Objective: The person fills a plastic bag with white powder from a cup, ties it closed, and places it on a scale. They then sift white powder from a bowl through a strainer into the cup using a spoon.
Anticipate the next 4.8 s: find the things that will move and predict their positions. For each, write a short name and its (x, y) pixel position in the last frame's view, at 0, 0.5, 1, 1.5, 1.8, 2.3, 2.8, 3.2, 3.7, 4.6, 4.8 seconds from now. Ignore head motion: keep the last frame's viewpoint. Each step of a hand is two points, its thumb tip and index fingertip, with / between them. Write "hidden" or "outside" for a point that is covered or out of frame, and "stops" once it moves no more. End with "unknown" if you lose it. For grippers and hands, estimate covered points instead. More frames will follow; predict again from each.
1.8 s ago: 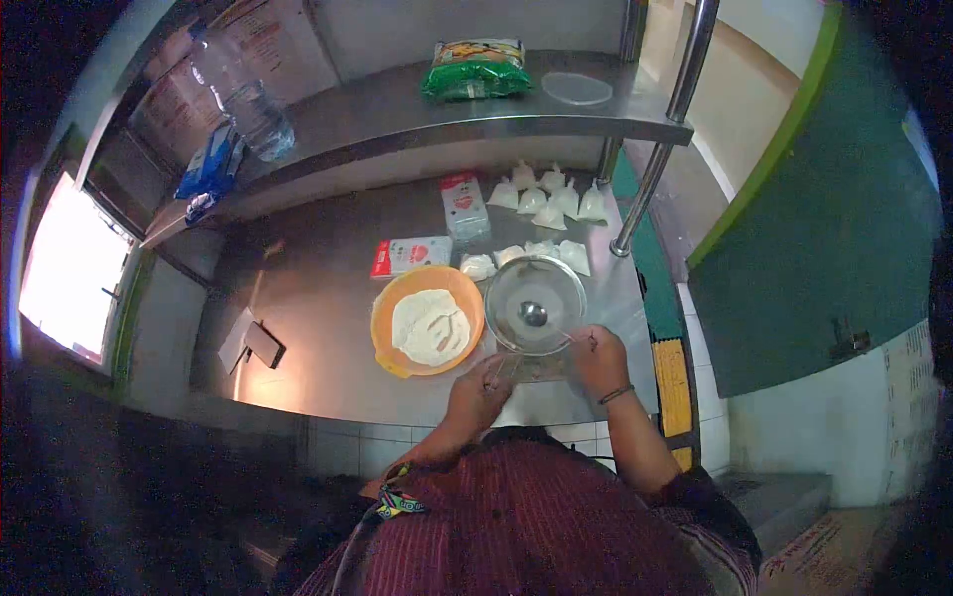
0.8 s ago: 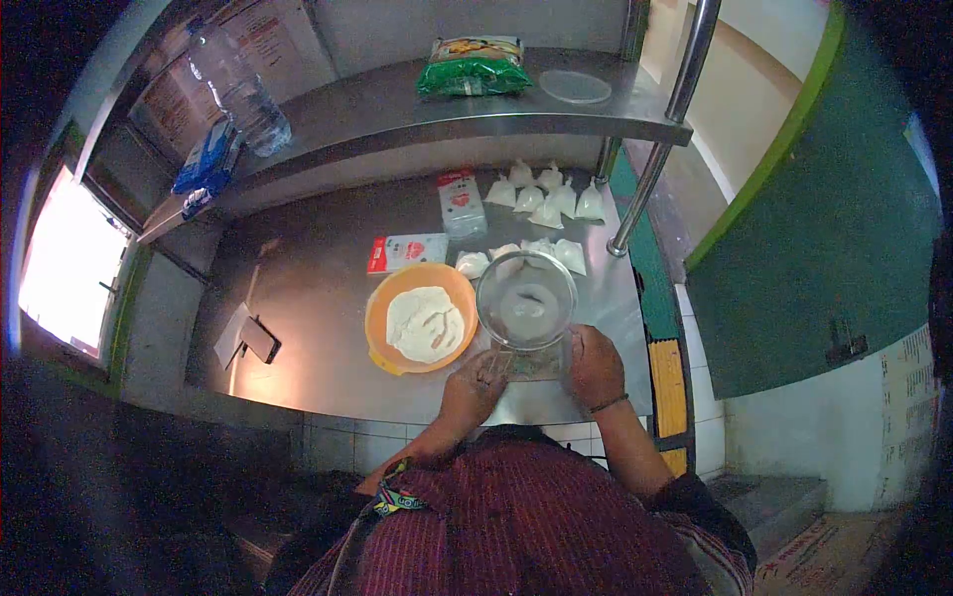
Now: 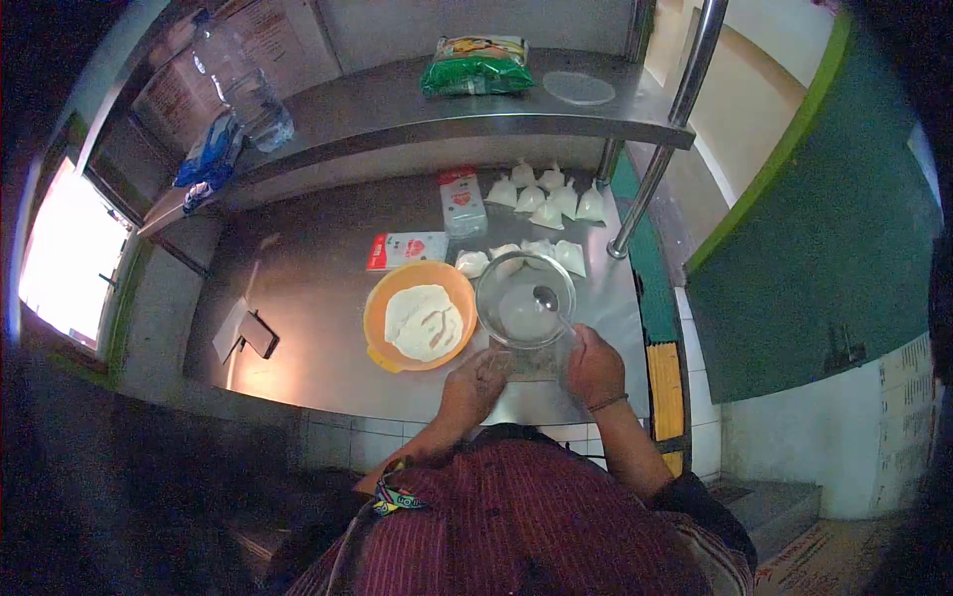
metal mesh strainer: (526, 301) (530, 304) (524, 301) (525, 304) (524, 302) (439, 288) (380, 289) (382, 291) (382, 288) (362, 283) (357, 284)
metal spoon: (560, 316) (558, 319) (548, 303) (550, 319) (548, 308) (560, 291) (436, 309) (433, 309) (435, 308) (434, 349) (442, 349)
left hand: (507, 370)/(502, 349) (507, 373)/(500, 349) (506, 373)/(498, 350) (504, 374)/(495, 348) (499, 372)/(494, 349) (418, 363)/(413, 346) (365, 353)/(366, 342) (363, 352)/(366, 338) (363, 352)/(365, 336) (349, 351)/(345, 330) (342, 350)/(338, 329)
right hand: (578, 335)/(576, 325) (576, 332)/(573, 325) (572, 334)/(572, 320) (573, 353)/(570, 328) (570, 356)/(570, 330) (566, 337)/(559, 327) (455, 327)/(460, 313) (449, 331)/(453, 318) (446, 331)/(451, 321) (453, 358)/(450, 358) (467, 361)/(461, 358)

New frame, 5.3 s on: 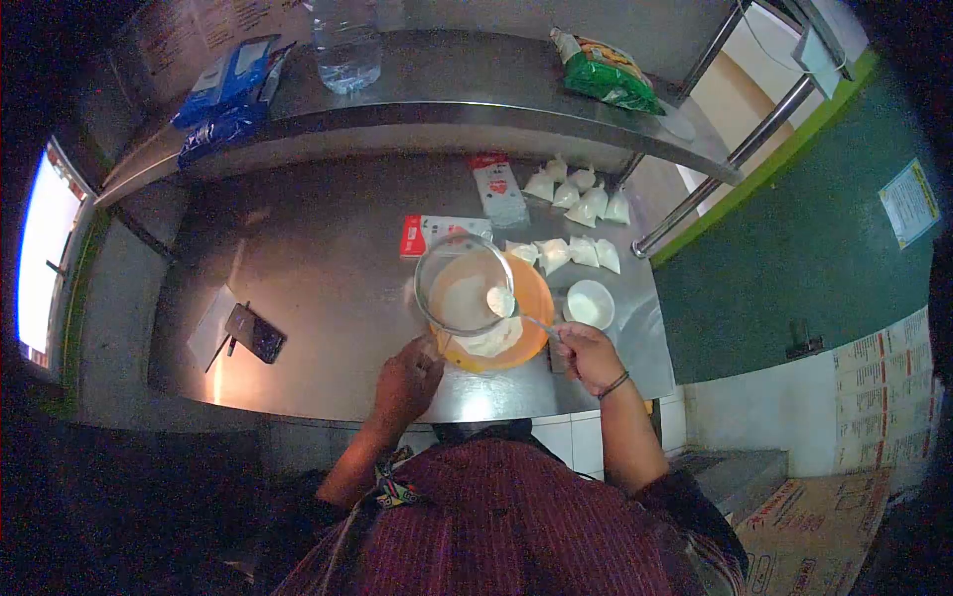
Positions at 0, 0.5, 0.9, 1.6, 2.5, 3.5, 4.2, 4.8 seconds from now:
metal mesh strainer: (463, 285) (557, 278) (599, 290) (605, 298) stops
metal spoon: (527, 317) (584, 306) (620, 308) (618, 313) (624, 321) (623, 313) (623, 316) (628, 300)
left hand: (439, 360)/(430, 333) (526, 349)/(515, 320) (574, 350)/(561, 325) (590, 356)/(582, 338) stops
right hand: (563, 327)/(553, 328) (614, 320)/(602, 321) (641, 322)/(635, 318) (635, 340)/(632, 321) (644, 331)/(636, 325) (645, 318)/(640, 316) (645, 329)/(641, 325) (647, 322)/(642, 315)

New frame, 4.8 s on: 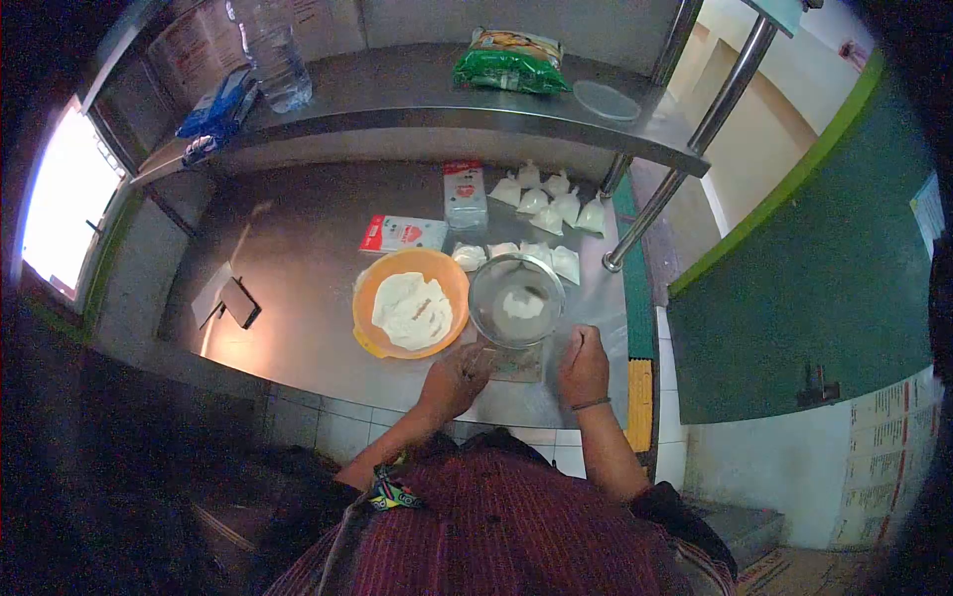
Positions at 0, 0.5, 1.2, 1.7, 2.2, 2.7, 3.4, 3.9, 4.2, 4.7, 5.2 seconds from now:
metal spoon: (552, 308) (553, 310) (549, 322) (542, 323) (544, 319) (544, 322) (547, 315) (552, 312) (547, 321) stops
right hand: (573, 336)/(572, 327) (571, 339)/(571, 324) (565, 352)/(562, 333) (560, 352)/(561, 329) (561, 353)/(559, 331) (560, 352)/(561, 331) (565, 346)/(565, 329) (569, 341)/(571, 325) (565, 345)/(564, 329) (571, 334)/(571, 330) (574, 320)/(575, 322)

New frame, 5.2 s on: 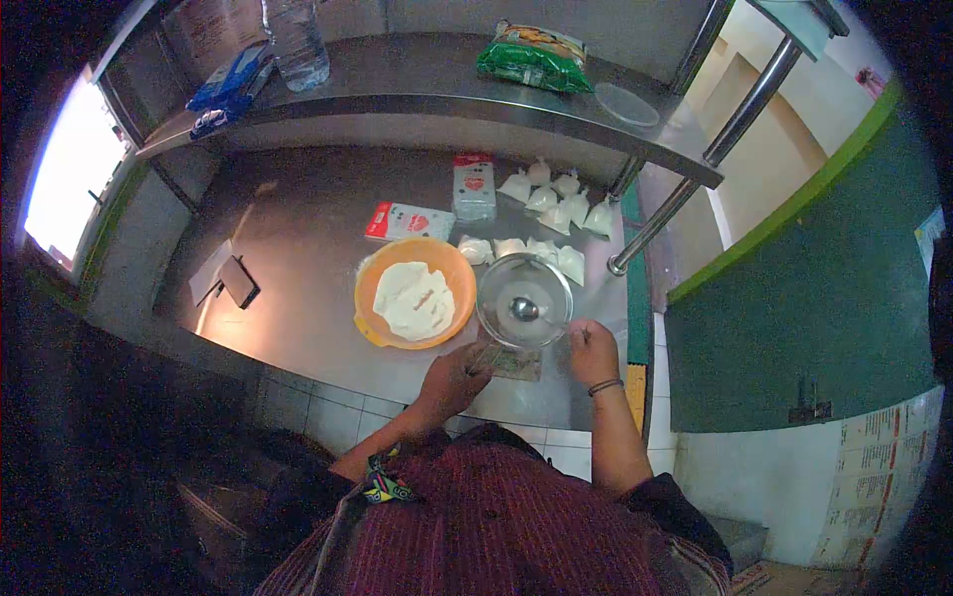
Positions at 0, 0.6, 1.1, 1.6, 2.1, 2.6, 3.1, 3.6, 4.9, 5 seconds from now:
metal mesh strainer: (524, 302) (521, 303) (519, 300) (522, 304) (524, 302) (510, 296) (400, 268) (372, 256) (361, 249) (364, 247)
metal spoon: (546, 320) (553, 319) (557, 307) (555, 321) (561, 311) (568, 299) (484, 274) (425, 262) (436, 276) (434, 283)
left hand: (491, 367)/(486, 342) (487, 366)/(485, 341) (487, 368)/(483, 342) (489, 371)/(484, 344) (491, 370)/(486, 342) (477, 365)/(470, 334) (360, 333)/(370, 310) (330, 315)/(352, 304) (320, 309)/(346, 298) (329, 312)/(349, 297)
right hand: (578, 321)/(579, 323) (576, 315)/(575, 319) (585, 323)/(583, 317) (582, 341)/(579, 327) (586, 336)/(586, 322) (584, 328)/(586, 313) (512, 304)/(512, 292) (445, 289)/(449, 274) (450, 293)/(451, 282) (448, 295)/(450, 284)

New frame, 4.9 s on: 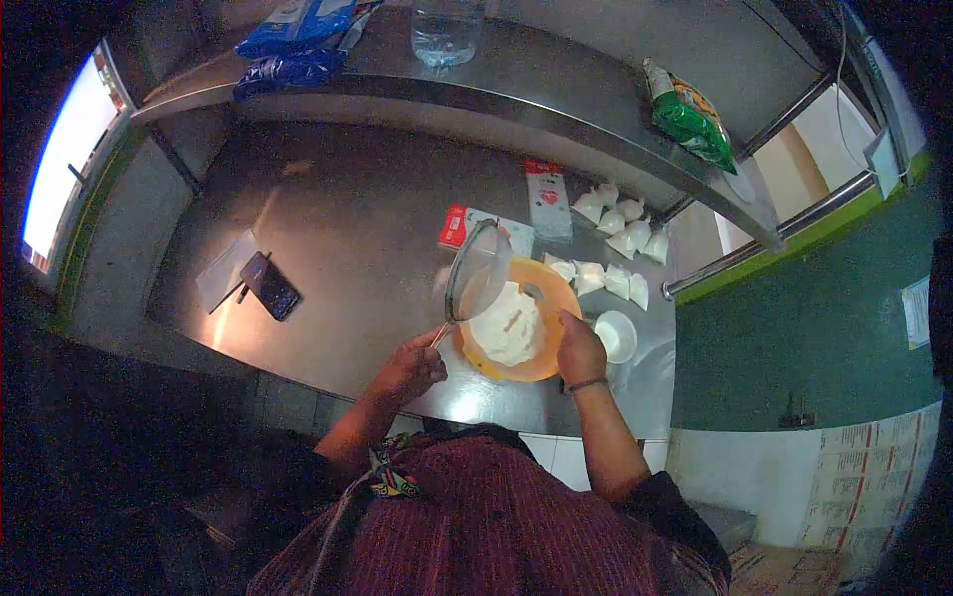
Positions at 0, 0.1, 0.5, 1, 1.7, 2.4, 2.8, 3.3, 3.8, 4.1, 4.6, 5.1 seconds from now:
metal mesh strainer: (476, 273) (478, 270) (496, 276) (501, 280) (506, 293) (501, 279) (494, 293) (542, 312) (626, 333) stops
metal spoon: (548, 305) (540, 310) (527, 324) (530, 338) (534, 355) (546, 364) (558, 352) (560, 327) (637, 349) (639, 352) (649, 348) (658, 345)
left hand: (431, 342)/(450, 325) (442, 344)/(451, 323) (455, 346)/(468, 322) (458, 353)/(466, 324) (468, 365)/(474, 334) (451, 356)/(454, 316) (446, 362)/(449, 321) (493, 381)/(494, 341) (577, 391)/(585, 352) (584, 390)/(593, 356) (590, 393)/(599, 366) (594, 390)/(602, 362)
right hand: (565, 324)/(563, 312) (558, 325)/(556, 312) (538, 333)/(532, 329) (559, 351)/(549, 342) (547, 360)/(542, 363) (572, 379)/(563, 370) (587, 370)/(577, 359) (590, 346)/(580, 334) (658, 368)/(648, 360) (658, 370)/(652, 358) (665, 372)/(662, 357) (671, 379)/(670, 361)

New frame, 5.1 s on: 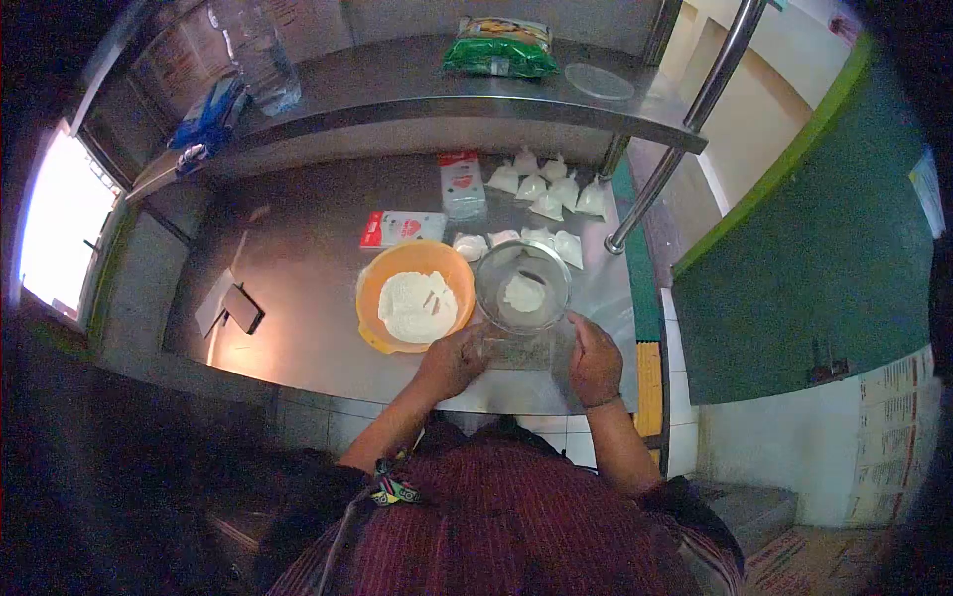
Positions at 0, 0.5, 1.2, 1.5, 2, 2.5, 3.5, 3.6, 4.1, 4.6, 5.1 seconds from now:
metal spoon: (549, 295) (553, 302) (558, 291) (556, 295) (549, 309) (545, 307) (540, 311) (539, 313) (542, 314) (553, 298) (541, 314)

